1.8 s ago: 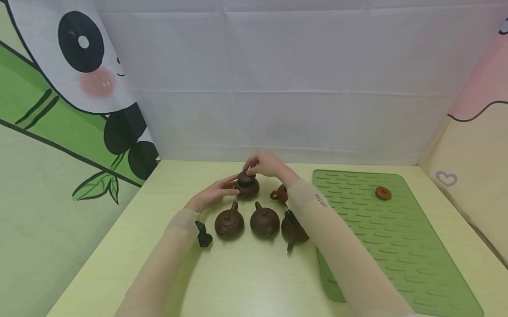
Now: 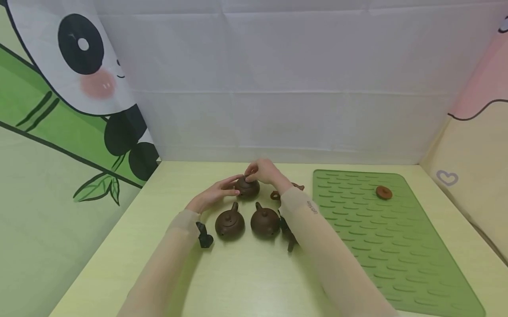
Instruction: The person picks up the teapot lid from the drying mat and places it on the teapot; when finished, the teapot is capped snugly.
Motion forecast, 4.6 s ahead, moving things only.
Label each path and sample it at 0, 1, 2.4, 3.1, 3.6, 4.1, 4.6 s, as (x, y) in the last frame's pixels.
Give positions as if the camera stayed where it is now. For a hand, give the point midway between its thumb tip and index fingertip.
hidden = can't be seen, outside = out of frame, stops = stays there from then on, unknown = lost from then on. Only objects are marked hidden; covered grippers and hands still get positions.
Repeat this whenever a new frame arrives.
left hand: (235, 183) (235, 183) (265, 178) (271, 190) stops
right hand: (238, 177) (240, 175) (309, 177) (338, 186) (354, 181) (365, 177) (370, 179)

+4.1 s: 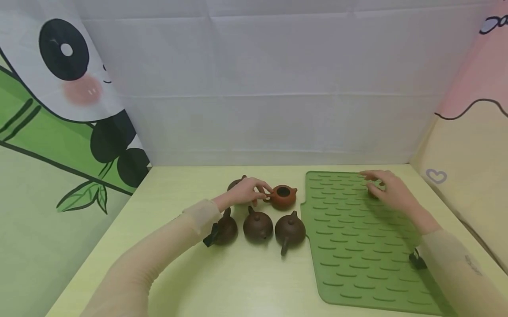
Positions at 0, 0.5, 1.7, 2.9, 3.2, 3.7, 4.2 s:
reddish-orange teapot lid: (375, 193) (375, 193) (374, 192) (337, 182) (325, 180) (312, 180) (297, 182)
right hand: (355, 178) (360, 180) (368, 188) (332, 178) (321, 176) (307, 176) (292, 178)

